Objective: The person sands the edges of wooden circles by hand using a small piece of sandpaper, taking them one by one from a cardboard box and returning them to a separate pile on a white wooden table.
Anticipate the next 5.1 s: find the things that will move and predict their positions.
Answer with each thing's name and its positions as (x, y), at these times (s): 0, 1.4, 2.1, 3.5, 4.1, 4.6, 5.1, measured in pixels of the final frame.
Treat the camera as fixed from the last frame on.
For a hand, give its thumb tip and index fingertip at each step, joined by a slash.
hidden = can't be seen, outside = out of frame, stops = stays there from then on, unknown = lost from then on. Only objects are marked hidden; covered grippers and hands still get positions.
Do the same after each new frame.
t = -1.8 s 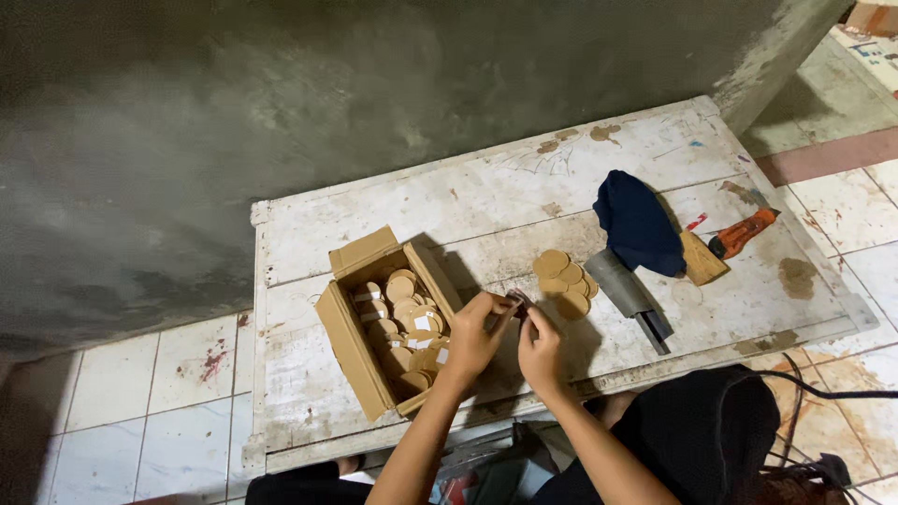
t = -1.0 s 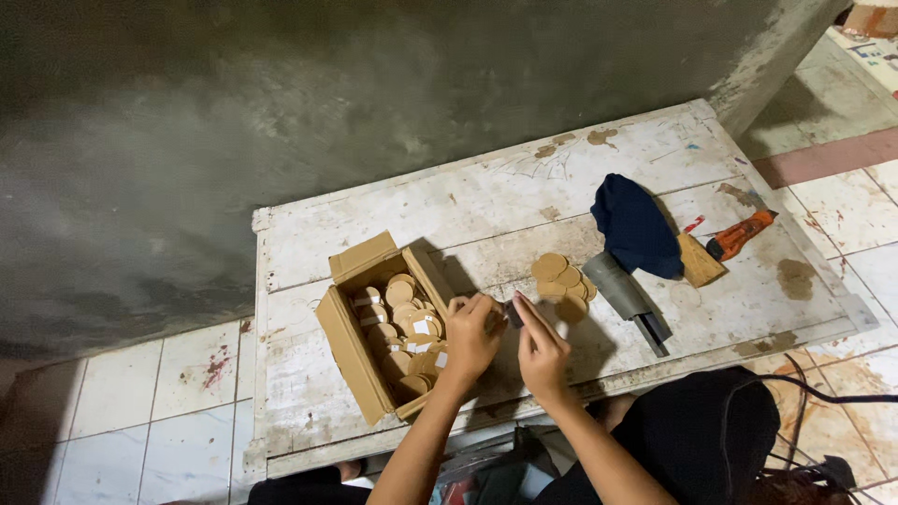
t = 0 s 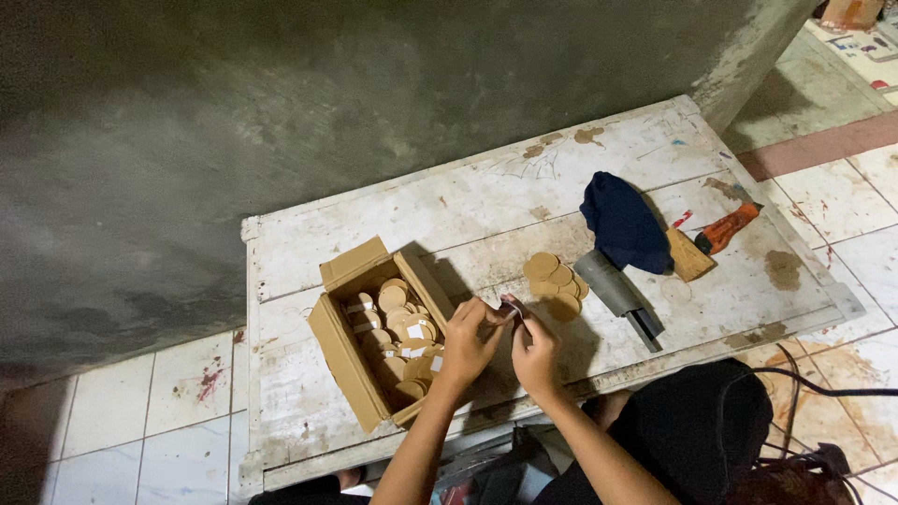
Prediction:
small dark sandpaper piece: (512, 307) (513, 315) (523, 311) (594, 290) (572, 293) (535, 305) (511, 310)
wooden circle: (504, 316) (505, 320) (505, 317) (553, 280) stops
wooden circle: hidden hidden hidden hidden (397, 317) (490, 295) (498, 315)
left hand: (501, 324)/(492, 325) (508, 320)/(500, 323) (506, 322)/(499, 326) (450, 284)/(449, 277) (404, 312)/(399, 308) (491, 304)/(482, 293) (505, 318)/(502, 313)
right hand: (523, 318)/(512, 296) (514, 332)/(514, 318) (526, 307)/(521, 299) (588, 300)/(594, 283) (574, 306)/(572, 294) (540, 310)/(538, 305) (528, 320)/(514, 300)

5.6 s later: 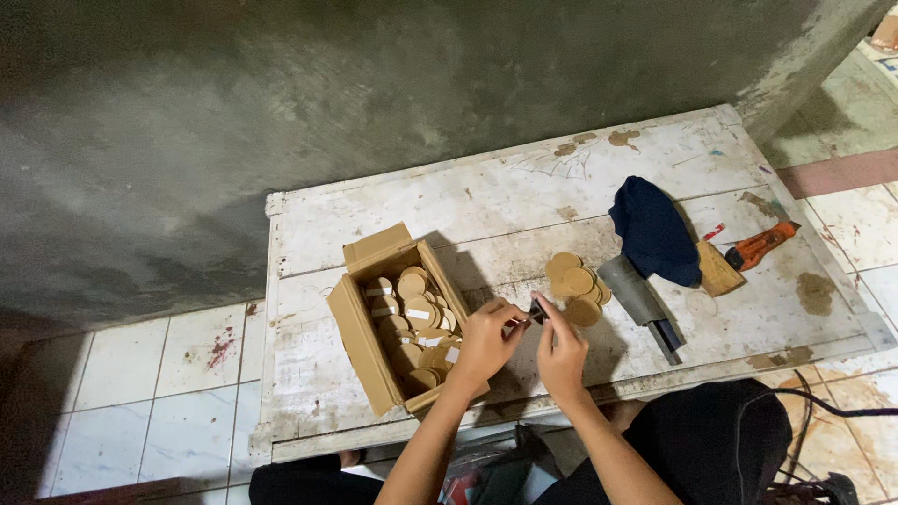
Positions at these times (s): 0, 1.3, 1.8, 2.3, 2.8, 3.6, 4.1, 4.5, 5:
right hand: (550, 318)/(539, 290) (546, 323)/(524, 301) (544, 318)/(521, 296) (546, 317)/(532, 294) (544, 322)/(528, 295) (554, 323)/(536, 294) (542, 319)/(519, 298) (542, 325)/(530, 301) (544, 322)/(531, 298)

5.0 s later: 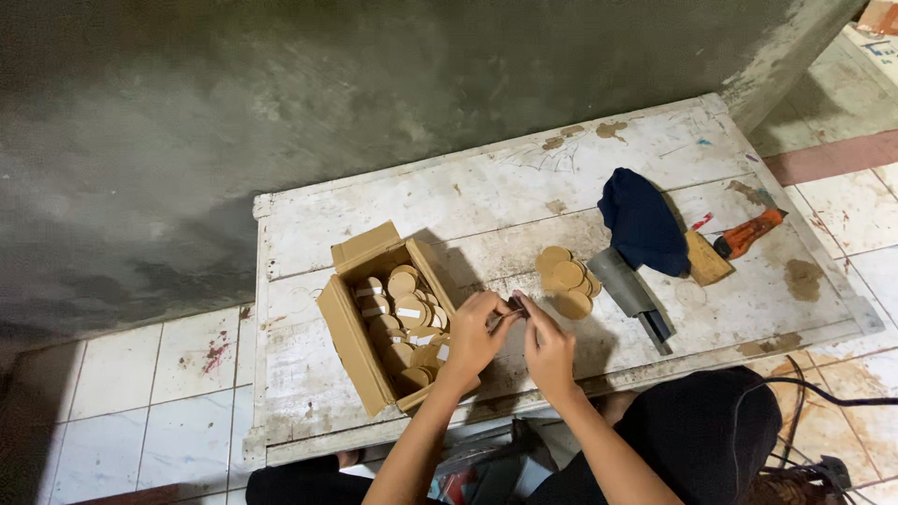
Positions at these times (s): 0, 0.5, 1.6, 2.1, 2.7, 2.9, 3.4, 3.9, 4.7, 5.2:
small dark sandpaper piece: (516, 306) (521, 312) (517, 317) (517, 318) (514, 325) (519, 310) (518, 311) (580, 288) (596, 291) (569, 293)
wooden circle: (507, 314) (508, 317) (502, 321) (501, 321) (499, 318) (506, 312) (506, 316) (512, 295) (567, 252) (570, 275)
left hand: (515, 313)/(503, 315) (516, 315)/(505, 319) (514, 320)/(502, 324) (514, 321)/(503, 324) (506, 317)/(501, 316) (511, 314)/(499, 320) (517, 317)/(496, 324) (525, 288)/(524, 291) (565, 261)/(563, 236) (418, 291)/(420, 277)
right hand: (534, 318)/(520, 294) (529, 328)/(521, 312) (536, 319)/(517, 296) (540, 321)/(520, 299) (532, 326)/(512, 304) (534, 319)/(519, 296) (526, 324)/(521, 315) (582, 299)/(584, 286) (594, 300)/(604, 288) (577, 299)/(577, 317)

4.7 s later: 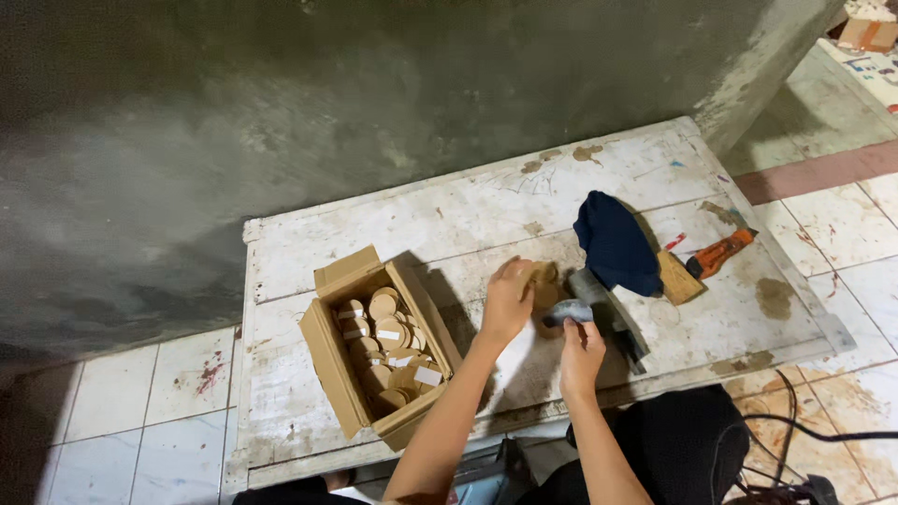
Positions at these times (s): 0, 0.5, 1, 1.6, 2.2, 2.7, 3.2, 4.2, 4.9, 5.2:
small dark sandpaper piece: (568, 311) (541, 315) (527, 314) (508, 322) (495, 318) (492, 323) (483, 328) (485, 327) (485, 327) (489, 320)
wooden circle: (540, 274) (544, 296) stops
wooden circle: hidden hidden (382, 316) (473, 320) (477, 324) (477, 330) (474, 334) (475, 334) (476, 333) (479, 326)
left hand: (535, 284)/(533, 259) (394, 315)/(396, 300) (399, 318)/(387, 319) (472, 315)/(466, 293) (484, 325)/(478, 330) (484, 331)/(476, 332) (483, 330)/(478, 332) (484, 335)/(479, 336) (485, 331)/(481, 331) (484, 326)/(479, 328)
right hand: (567, 321)/(577, 308) (548, 320)/(549, 337) (537, 317)/(532, 323) (510, 320)/(514, 323) (509, 322)/(491, 305) (509, 329)/(489, 308) (502, 331)/(479, 313) (502, 331)/(482, 312) (502, 330)/(483, 311) (505, 329)/(489, 308)

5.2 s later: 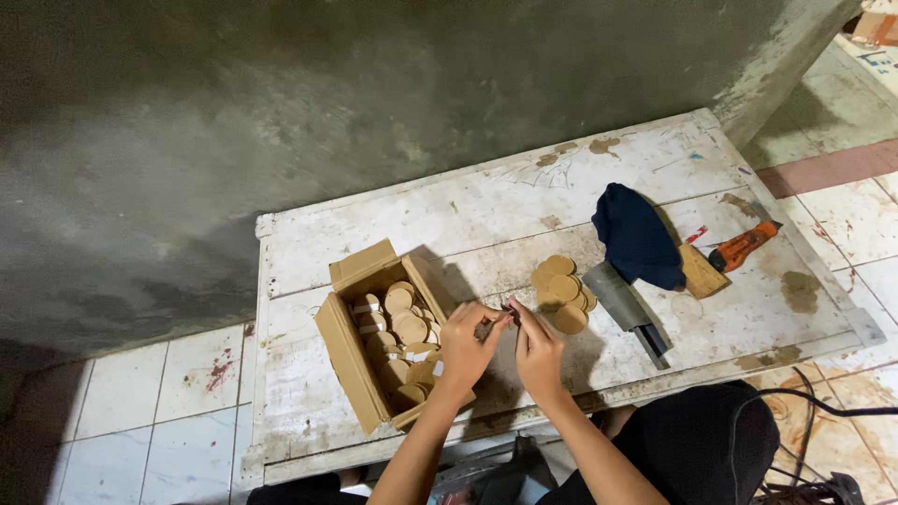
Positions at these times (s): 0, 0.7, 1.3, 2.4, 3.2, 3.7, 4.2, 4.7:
small dark sandpaper piece: (511, 310) (506, 319) (507, 309) (512, 315) (515, 315) (513, 319) (516, 316) (583, 293)
right hand: (526, 319)/(510, 297) (523, 322)/(502, 301) (523, 322)/(508, 300) (524, 321)/(513, 296) (523, 330)/(517, 314) (514, 336)/(504, 325) (508, 335)/(504, 321) (581, 307)/(587, 291)

